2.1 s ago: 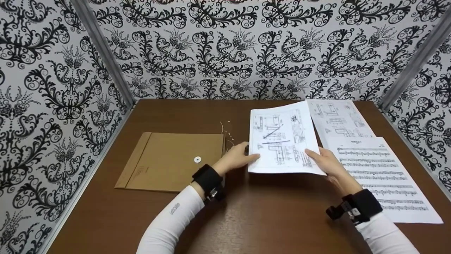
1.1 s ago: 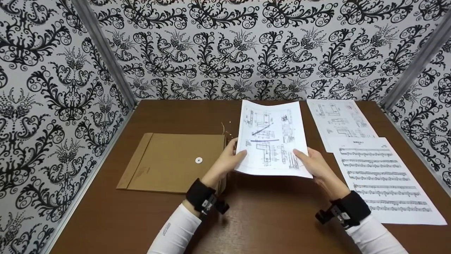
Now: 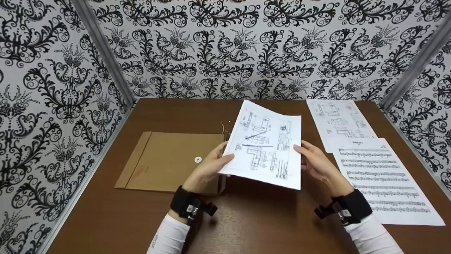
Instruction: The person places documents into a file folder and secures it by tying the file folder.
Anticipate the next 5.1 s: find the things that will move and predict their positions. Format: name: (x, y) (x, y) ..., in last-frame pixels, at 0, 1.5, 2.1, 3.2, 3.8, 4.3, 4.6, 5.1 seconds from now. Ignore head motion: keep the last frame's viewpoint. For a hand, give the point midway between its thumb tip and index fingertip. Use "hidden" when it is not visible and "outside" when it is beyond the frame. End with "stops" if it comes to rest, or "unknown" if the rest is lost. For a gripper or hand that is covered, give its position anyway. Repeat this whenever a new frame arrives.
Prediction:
stack of technical drawings with blue lines: (264, 145) (265, 166) (272, 160) (277, 147) (272, 146) (269, 147) (265, 146) (259, 149)
left hand: (235, 150) (229, 158) (231, 156) (238, 152) (244, 155) (240, 153) (235, 152) (226, 150)
right hand: (294, 144) (303, 145) (312, 141) (322, 136) (318, 136) (316, 137) (313, 137) (310, 144)

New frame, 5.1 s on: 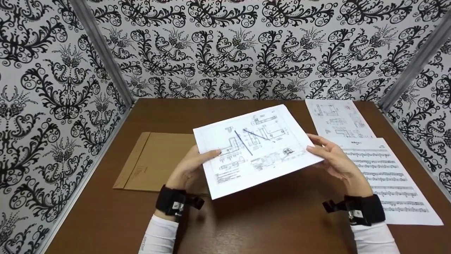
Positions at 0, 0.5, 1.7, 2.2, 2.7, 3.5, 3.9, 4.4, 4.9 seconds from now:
stack of technical drawings with blue lines: (257, 149) (256, 160) (260, 165) (263, 161) (263, 162) (269, 164) (270, 165) (268, 162) (268, 160)
left hand: (224, 150) (222, 158) (222, 161) (214, 157) (215, 160) (220, 163) (220, 166) stops
right hand: (308, 144) (304, 150) (291, 163) (294, 160) (293, 160) (296, 160) (297, 161) (296, 156) (294, 154)

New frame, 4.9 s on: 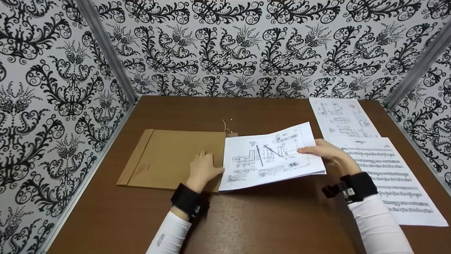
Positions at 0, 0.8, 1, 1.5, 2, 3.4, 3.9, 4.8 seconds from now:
stack of technical drawings with blue lines: (271, 158) (271, 158) (271, 158) (270, 159) (270, 160) (266, 151) (261, 156) (244, 157)
right hand: (298, 152) (299, 152) (298, 151) (297, 152) (297, 153) (290, 153) (285, 158) (265, 158)

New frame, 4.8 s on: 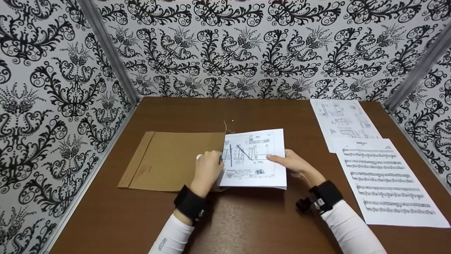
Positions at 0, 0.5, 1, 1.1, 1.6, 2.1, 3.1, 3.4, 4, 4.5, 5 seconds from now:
stack of technical drawings with blue lines: (245, 158) (241, 158) (240, 157) (240, 157) (238, 156) (236, 156) (238, 157) (238, 156) (236, 155) (234, 154) (233, 156)
left hand: (220, 165) (220, 165) (220, 164) (220, 163) (220, 162) (220, 161) (222, 160) stops
right hand: (266, 159) (256, 157) (253, 156) (252, 156) (248, 156) (243, 155) (256, 155) (257, 156) (251, 154) (246, 152) (243, 155)

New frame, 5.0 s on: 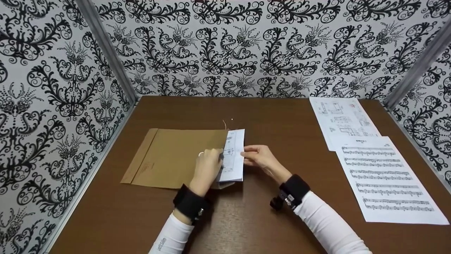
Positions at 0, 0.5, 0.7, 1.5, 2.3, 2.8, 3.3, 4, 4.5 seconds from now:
right hand: (242, 154) (240, 156) (240, 156) (237, 161) (236, 161) (228, 162) (224, 162) (223, 160) (220, 161)

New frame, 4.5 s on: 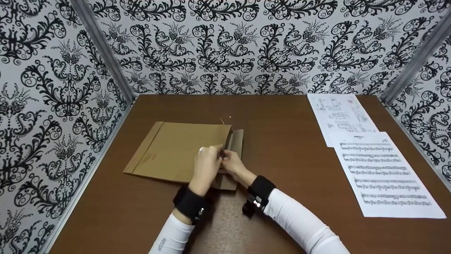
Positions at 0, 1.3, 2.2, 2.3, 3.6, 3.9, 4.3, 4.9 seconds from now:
left hand: (222, 154) (223, 155) (225, 161) (225, 161) (259, 188) (259, 191) (260, 195) (262, 197)
right hand: (219, 159) (237, 157) (260, 149) (269, 150) (372, 160) (391, 168) (392, 174) (385, 179)

